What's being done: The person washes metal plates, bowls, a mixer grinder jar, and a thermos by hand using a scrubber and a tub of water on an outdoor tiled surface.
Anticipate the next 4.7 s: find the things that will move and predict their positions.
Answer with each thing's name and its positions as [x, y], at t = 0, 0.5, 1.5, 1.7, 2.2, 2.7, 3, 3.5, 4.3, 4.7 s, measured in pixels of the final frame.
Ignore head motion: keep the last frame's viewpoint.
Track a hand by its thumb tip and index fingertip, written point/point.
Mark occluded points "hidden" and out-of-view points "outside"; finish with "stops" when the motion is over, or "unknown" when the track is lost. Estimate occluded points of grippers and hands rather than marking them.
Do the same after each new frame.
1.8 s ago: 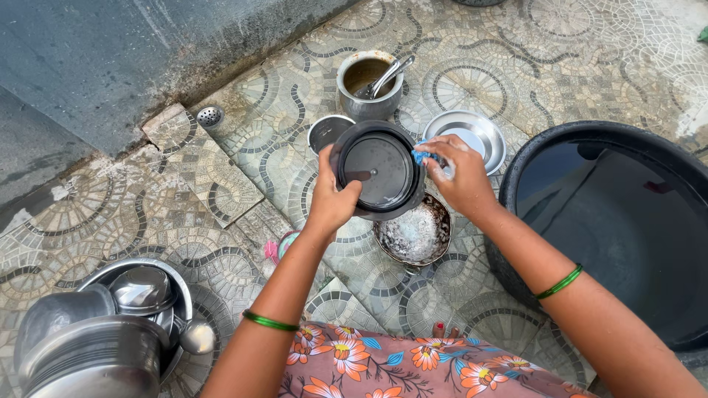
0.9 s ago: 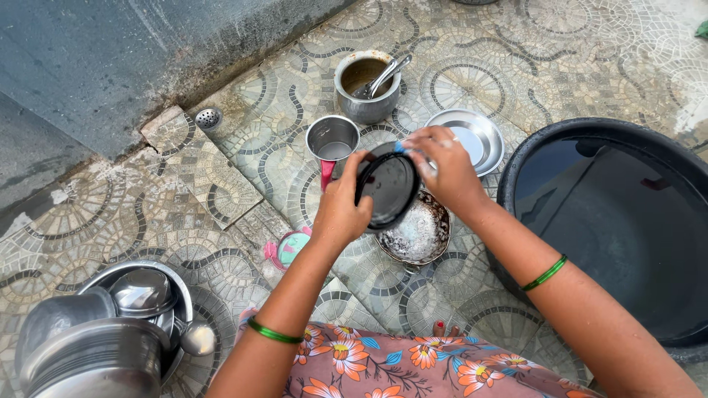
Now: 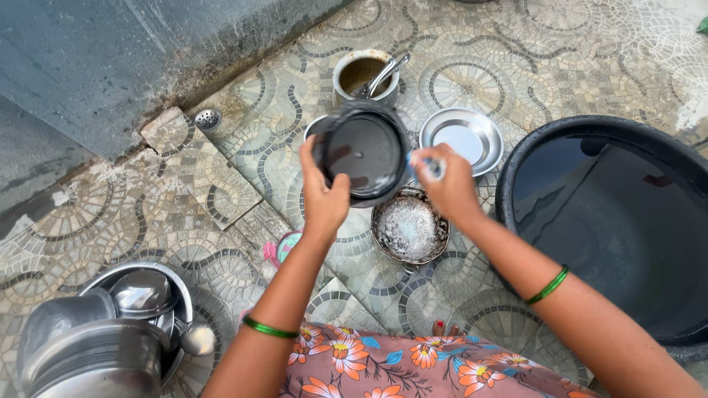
black round mixer jar lid: [362, 154] [360, 152] [384, 216] [389, 214] [391, 181] [389, 199] [391, 183] [381, 190] [373, 176] [377, 178]
blue scrubber: [418, 163] [419, 164] [391, 177] [397, 170] [418, 150] [409, 159] [422, 151] [415, 158] [401, 171] [398, 155]
left hand: [341, 177]/[313, 132] [338, 176]/[315, 128] [368, 208]/[378, 177] [373, 200]/[372, 171] [358, 195]/[356, 163] [367, 195]/[364, 172] [367, 196]/[374, 168] [359, 197]/[364, 170] [349, 189]/[360, 158] [353, 194]/[360, 162]
right hand: [414, 162]/[415, 158] [416, 159]/[418, 156] [397, 182]/[395, 172] [404, 174]/[407, 168] [430, 156]/[417, 140] [414, 165]/[408, 153] [423, 158]/[417, 142] [386, 164]/[386, 152] [383, 169]/[393, 158] [396, 161]/[397, 155]

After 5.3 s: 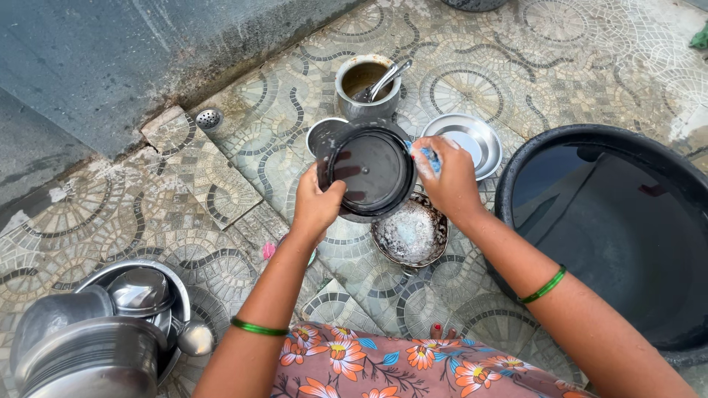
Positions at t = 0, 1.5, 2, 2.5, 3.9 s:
blue scrubber: [424, 155] [365, 192] [359, 160] [385, 181] [386, 179]
left hand: [342, 186]/[348, 157] [352, 164]/[346, 154] [356, 170]/[357, 163] [358, 177]/[351, 142] [368, 182]/[351, 147]
right hand: [413, 152]/[418, 146] [376, 200]/[370, 191] [366, 189]/[364, 180] [389, 204]/[387, 186] [397, 194]/[391, 187]

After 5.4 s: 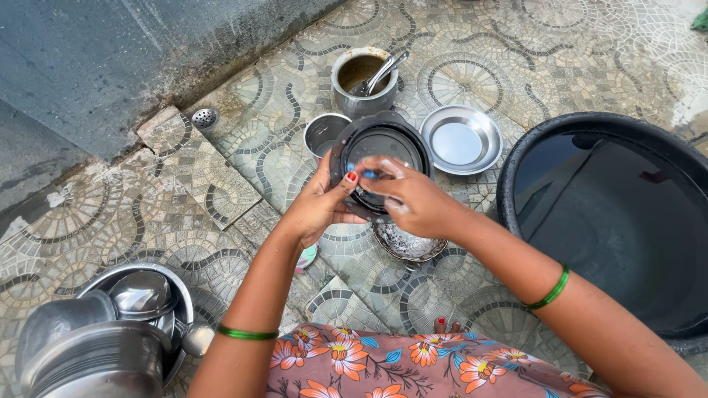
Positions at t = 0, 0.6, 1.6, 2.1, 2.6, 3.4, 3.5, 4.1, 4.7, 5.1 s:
black round mixer jar lid: [381, 166] [369, 172] [344, 154] [371, 175] [373, 198] [379, 193] [375, 182] [372, 196] [365, 183] [361, 185]
blue scrubber: [365, 172] [381, 200] [413, 167] [429, 148] [386, 161] [416, 150] [422, 144] [394, 166] [403, 154] [399, 148]
left hand: [354, 175]/[343, 143] [353, 174]/[344, 148] [324, 172]/[307, 147] [346, 189]/[340, 142] [370, 207]/[368, 157] [364, 198]/[343, 156] [352, 195]/[337, 155] [345, 195]/[356, 170] [340, 179]/[330, 152] [339, 172]/[336, 170]
right hand: [391, 203]/[363, 186] [372, 216]/[370, 193] [405, 177]/[396, 168] [431, 158]/[422, 144] [383, 168]/[384, 150] [410, 155]/[411, 143] [412, 148]/[413, 140] [403, 171]/[387, 155] [396, 154]/[403, 145] [376, 201]/[384, 196]

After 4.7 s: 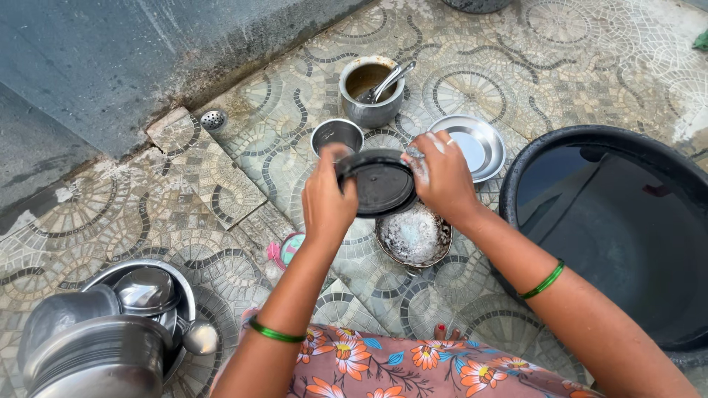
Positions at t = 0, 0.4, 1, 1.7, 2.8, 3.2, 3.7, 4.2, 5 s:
black round mixer jar lid: [377, 182] [371, 185] [392, 185] [386, 189] [419, 234] [412, 251] [428, 238] [416, 228] [416, 228]
blue scrubber: [413, 157] [410, 151] [406, 143] hidden hidden hidden [409, 239] [365, 243] [290, 250]
left hand: [349, 179]/[341, 153] [347, 173]/[344, 171] [372, 178]/[382, 167] [344, 158]/[341, 151] [358, 228]/[350, 209] [348, 227]/[339, 208] [346, 227]/[337, 209] [338, 204]/[331, 190] [446, 210]/[452, 210]
right hand: [406, 157]/[413, 148] [384, 202]/[392, 197] [393, 149]/[399, 129] [402, 173]/[409, 175] [427, 250]/[433, 237] [430, 246]/[428, 229] [410, 240]/[405, 227] [350, 240]/[348, 231] [504, 192]/[487, 192]

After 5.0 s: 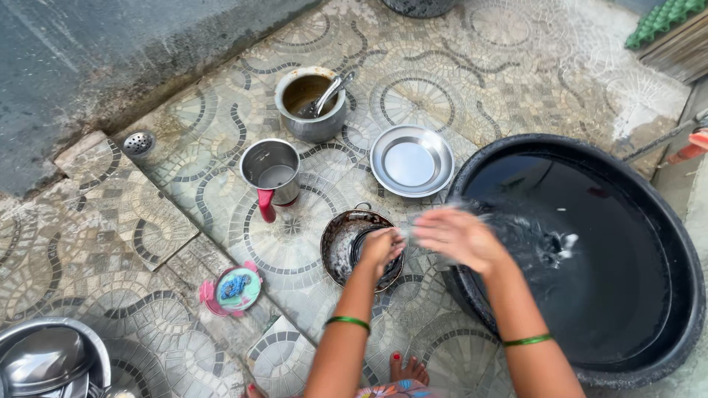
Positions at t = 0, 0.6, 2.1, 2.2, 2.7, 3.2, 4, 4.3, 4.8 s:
steel mixer jar with pink handle: [271, 171] [271, 171] [290, 190] [299, 198] [290, 195] [298, 198] [278, 229] [280, 199] [272, 187]
left hand: [394, 230]/[401, 229] [373, 229]/[374, 226] [294, 222]/[294, 220] [292, 222]/[295, 231] [309, 195]/[318, 194] [293, 239]/[258, 196] [250, 213]/[252, 218] [242, 195]/[243, 201] [258, 180]/[260, 188]
right hand: [442, 216]/[426, 217] [488, 197]/[463, 202] [451, 174]/[441, 171] [514, 196]/[510, 191] [331, 180]/[322, 182] [427, 206]/[438, 186] [426, 222]/[439, 195] stops

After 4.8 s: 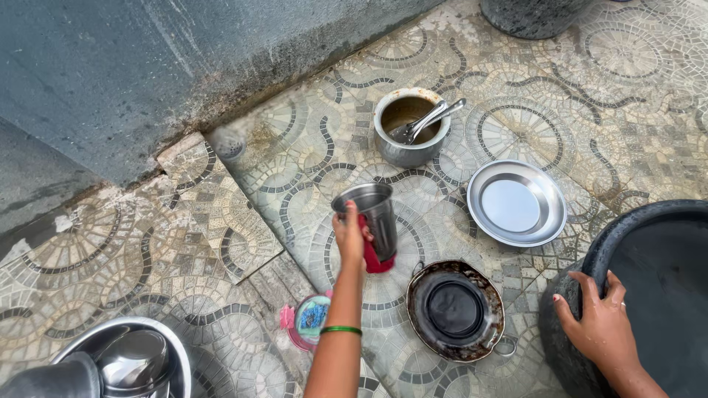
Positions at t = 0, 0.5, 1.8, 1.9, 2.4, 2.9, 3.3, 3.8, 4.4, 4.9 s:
steel mixer jar with pink handle: [368, 224] [416, 244] [396, 235] [384, 232] [391, 227] [385, 225] [406, 222] [406, 225] [383, 189] [382, 218]
left hand: [351, 211]/[348, 217] [410, 261]/[390, 223] [373, 239]/[366, 224] [359, 232]/[350, 226] [383, 223]/[359, 204] [365, 231]/[349, 215] [406, 240]/[374, 217] [401, 260]/[401, 248] [345, 217]/[353, 216] [339, 226]/[348, 228]
right hand: [555, 299]/[574, 273] [674, 280]/[645, 272] [550, 236]/[537, 226] [621, 256]/[608, 246] [512, 221]/[485, 214] [658, 304]/[646, 296] [503, 244]/[481, 238] [580, 293]/[597, 273] [575, 289]/[596, 270] [631, 283]/[616, 276]

